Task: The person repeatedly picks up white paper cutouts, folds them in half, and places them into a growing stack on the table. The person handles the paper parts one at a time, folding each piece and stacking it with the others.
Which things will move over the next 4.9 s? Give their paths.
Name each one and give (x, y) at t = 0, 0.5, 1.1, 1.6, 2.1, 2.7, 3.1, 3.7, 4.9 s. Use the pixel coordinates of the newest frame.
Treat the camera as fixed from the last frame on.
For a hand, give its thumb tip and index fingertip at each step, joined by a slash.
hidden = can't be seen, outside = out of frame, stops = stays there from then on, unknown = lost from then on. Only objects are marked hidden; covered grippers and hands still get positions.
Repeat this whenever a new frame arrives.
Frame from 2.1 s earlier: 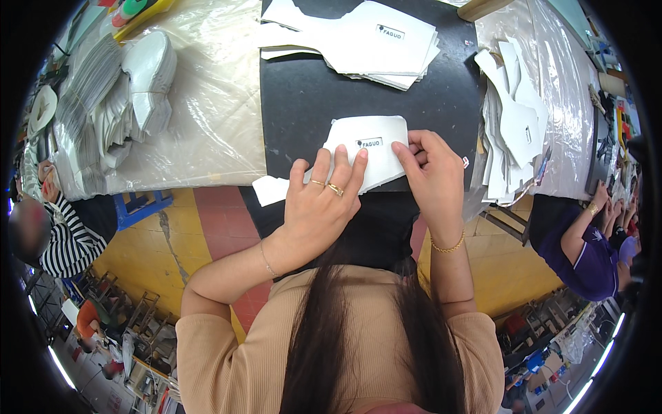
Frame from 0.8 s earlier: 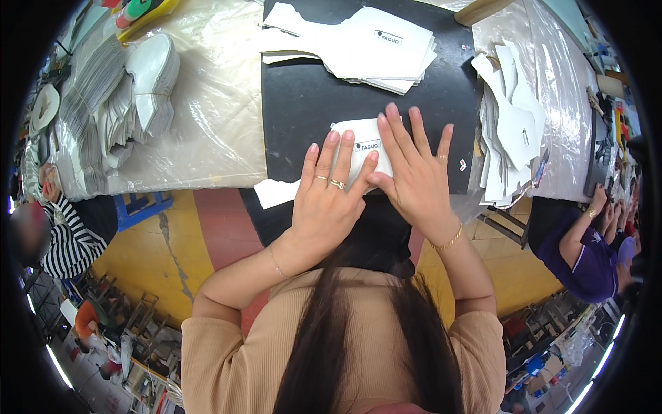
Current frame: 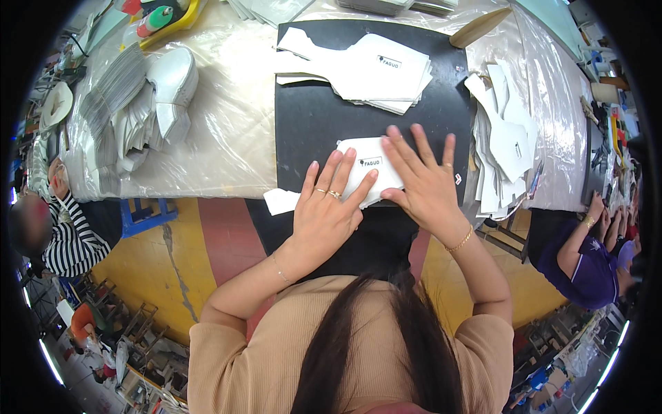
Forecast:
white FAGUO logo cutout: (364, 173) (352, 171) (517, 165) (512, 145) stops
white FAGUO logo cutout: (371, 69) (371, 69) (379, 65) (379, 167) (380, 189) (380, 195) (363, 165) (354, 145) (356, 140)
left hand: (352, 210)/(372, 172) (342, 116)/(331, 79) (351, 67)/(339, 56) (337, 157)/(325, 136) (331, 185)/(316, 153) (329, 188)/(311, 153) (370, 206)/(360, 186) (378, 210)/(362, 182) (366, 185)/(362, 180)
right hand: (379, 195)/(386, 141) (375, 172)/(399, 144) (549, 194)/(560, 187) (439, 185)/(424, 164) (439, 205)/(428, 185) (441, 216)/(431, 193) (396, 191)/(398, 175) (386, 198)/(380, 181) (375, 187)/(386, 186)

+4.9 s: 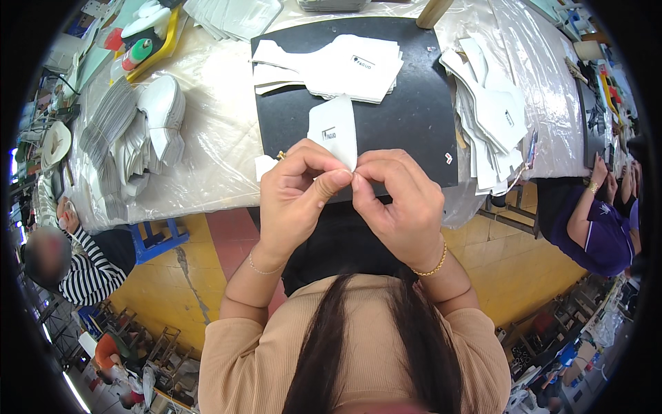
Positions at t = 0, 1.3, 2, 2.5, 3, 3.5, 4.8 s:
white FAGUO logo cutout: (332, 135) (348, 157) (362, 158) (369, 171) stops
left hand: (346, 174)/(342, 171) (345, 176)/(319, 188) (365, 177)/(345, 191) (368, 213)/(369, 193) (369, 224)/(367, 181) (374, 218)/(370, 175) (370, 210)/(380, 174)
right hand: (356, 176)/(365, 172) (365, 168)/(373, 170) (421, 151)/(413, 144) (395, 160)/(402, 160) (391, 165)/(401, 162) (391, 167)/(402, 163) (402, 162)/(411, 151)

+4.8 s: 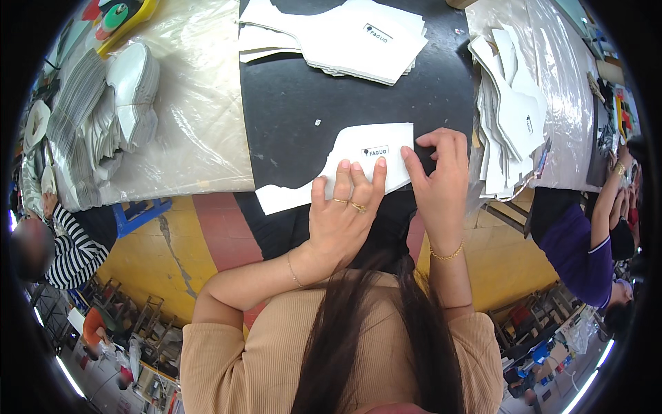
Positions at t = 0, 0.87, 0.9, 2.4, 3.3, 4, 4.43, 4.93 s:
white FAGUO logo cutout: (367, 162) (367, 160) (367, 159) (355, 182) (518, 130) stops
white FAGUO logo cutout: (361, 41) (361, 41) (361, 41) (361, 41) (388, 162) (349, 128) (340, 126) (351, 132)
left hand: (364, 199)/(382, 164) (361, 197)/(381, 162) (361, 196)/(381, 161) (330, 42)/(305, 9) (304, 157)/(291, 156) (383, 218)/(363, 172) (355, 182)/(345, 172) (344, 188)/(359, 176)
right hand: (407, 153)/(420, 143) (372, 229)/(392, 161) (372, 230)/(392, 162) (388, 165)/(391, 149) (436, 201)/(431, 163) (377, 198)/(383, 157) (368, 189)/(371, 174) (374, 185)/(380, 180)

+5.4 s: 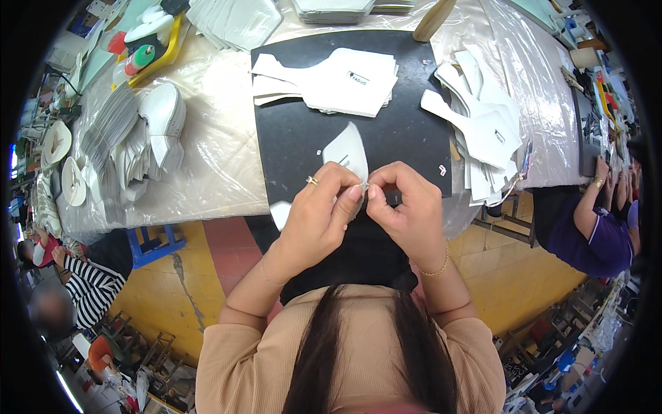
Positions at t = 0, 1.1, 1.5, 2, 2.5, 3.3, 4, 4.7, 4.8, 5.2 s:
white FAGUO logo cutout: (346, 157) (354, 163) (354, 160) (353, 167) (391, 184) (376, 182) (380, 187) stops
left hand: (357, 188)/(354, 188) (356, 178)/(344, 190) (329, 164)/(324, 184) (303, 169)/(295, 192) (399, 205)/(386, 199) (366, 225)/(371, 189) (377, 228)/(375, 179) (370, 228)/(379, 183) stops
right hand: (370, 188)/(376, 185) (375, 173)/(384, 180) (389, 155)/(396, 164) (401, 154)/(407, 162) (415, 163)/(405, 154) (401, 165)/(407, 160) (404, 170)/(410, 164) stops

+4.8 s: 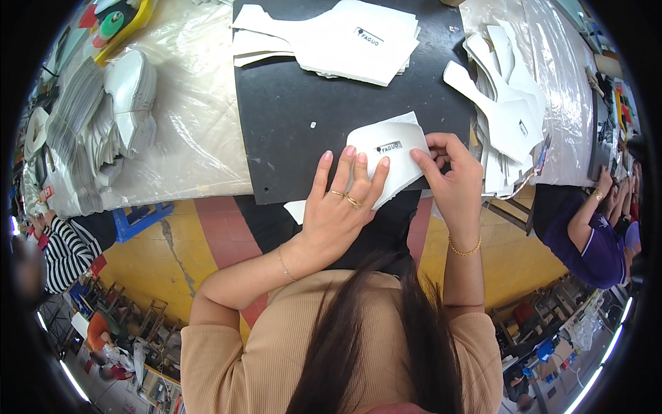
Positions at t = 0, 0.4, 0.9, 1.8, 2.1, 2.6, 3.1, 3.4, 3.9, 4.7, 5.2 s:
white FAGUO logo cutout: (383, 162) (382, 163) (382, 162) (381, 162) (381, 161) (377, 158) (383, 155) (381, 160) (371, 174) (527, 130) (527, 130)
white FAGUO logo cutout: (353, 43) (353, 43) (353, 43) (353, 43) (353, 43) (353, 43) (353, 43) (353, 43) (353, 43) (374, 146) (361, 192)
left hand: (368, 208)/(386, 164) (368, 206)/(388, 164) (363, 208)/(388, 163) (362, 208)/(389, 162) (363, 209)/(388, 163) (362, 197)/(381, 161) (361, 201)/(384, 159) (361, 214)/(381, 162) (338, 63)/(315, 20) (307, 144)/(287, 138) (293, 193)/(268, 183)
right hand: (414, 151)/(424, 143) (414, 149)/(424, 142) (415, 149)/(424, 141) (424, 176)/(402, 151) (438, 173)/(414, 140) (404, 162)/(386, 128) (401, 209)/(392, 172) (394, 229)/(382, 217) (402, 167)/(413, 147) (450, 173)/(444, 136) (424, 195)/(422, 168)

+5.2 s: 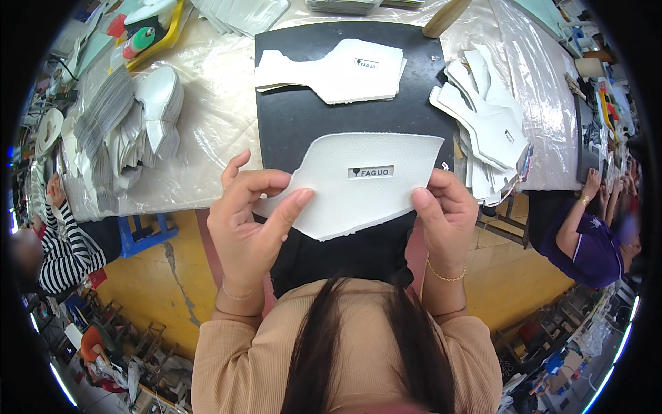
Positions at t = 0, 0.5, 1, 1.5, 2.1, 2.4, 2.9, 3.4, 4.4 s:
white FAGUO logo cutout: (361, 186) (359, 187) (434, 159) (499, 126) stops
white FAGUO logo cutout: (354, 72) (354, 72) (354, 72) (354, 72) (385, 139) (390, 167) (358, 155) (362, 139) (363, 152)
left hand: (306, 190)/(285, 182) (307, 193)/(286, 176) (303, 177)/(277, 142) (345, 82)/(322, 51) (344, 131)/(328, 103) (340, 163)/(320, 130) (339, 171)/(326, 133) (360, 177)/(357, 146) (367, 191)/(374, 187)
right hand: (412, 191)/(409, 170) (414, 197)/(410, 173) (488, 178)/(484, 157) (508, 158)/(518, 145) (434, 162)/(427, 136) (433, 182)/(427, 163) (393, 166)/(387, 154) (371, 178)/(370, 156) (383, 189)/(389, 183)

